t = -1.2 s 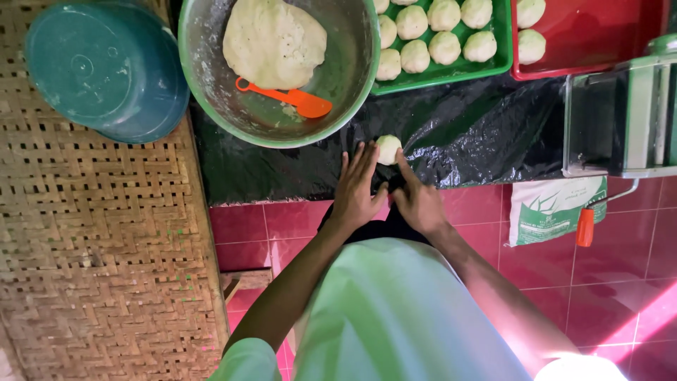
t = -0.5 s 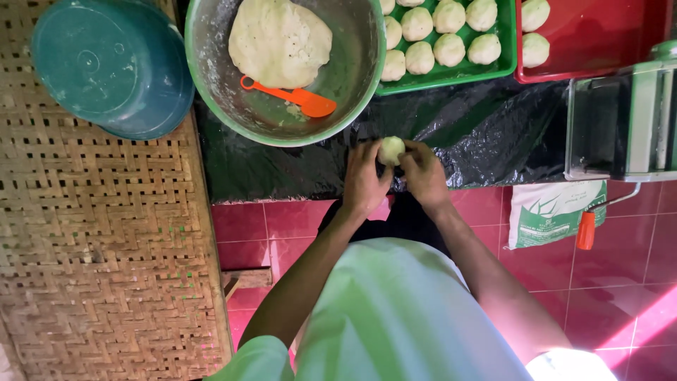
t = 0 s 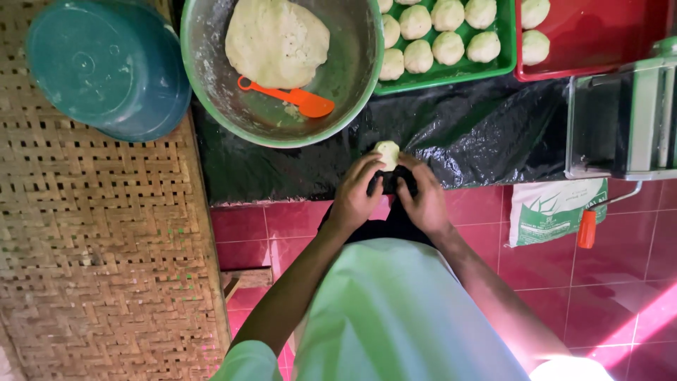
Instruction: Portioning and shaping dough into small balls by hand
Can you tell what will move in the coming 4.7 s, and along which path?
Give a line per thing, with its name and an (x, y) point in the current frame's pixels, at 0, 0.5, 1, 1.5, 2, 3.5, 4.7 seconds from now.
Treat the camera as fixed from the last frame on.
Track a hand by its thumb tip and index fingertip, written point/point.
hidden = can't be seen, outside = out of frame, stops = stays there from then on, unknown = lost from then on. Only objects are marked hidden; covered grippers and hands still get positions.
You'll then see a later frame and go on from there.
left hand: (381, 177)/(387, 164) (384, 169)/(381, 148) (383, 171)/(377, 147) (389, 177)/(376, 146) (392, 168)/(389, 140) (392, 175)/(383, 141) (398, 170)/(381, 149)
right hand: (398, 180)/(398, 162) (393, 195)/(386, 164) (400, 173)/(391, 154) (391, 167)/(385, 149) (394, 160)/(400, 139) (402, 170)/(397, 141) (401, 198)/(401, 160)

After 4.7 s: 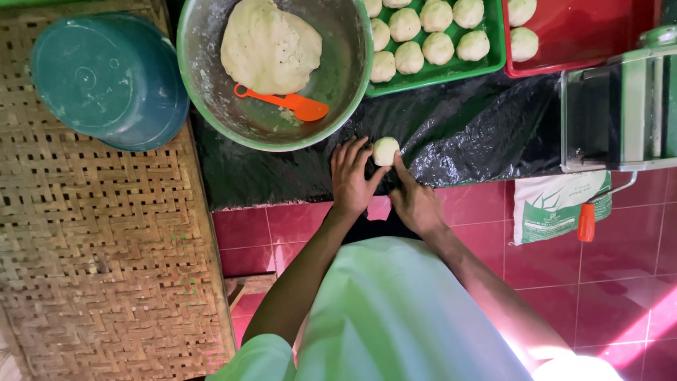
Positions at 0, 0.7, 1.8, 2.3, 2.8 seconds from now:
small dough ball: (386, 151) (383, 151) (383, 154) (400, 146) (475, 106)
left hand: (392, 168)/(374, 148) (389, 170)/(371, 149) (387, 170)/(371, 148) (400, 168)/(391, 129) (449, 123)/(435, 100)
right hand: (395, 195)/(395, 158) (407, 180)/(408, 148) (403, 157)/(391, 139) (402, 149)/(406, 130) (482, 116)/(480, 102)

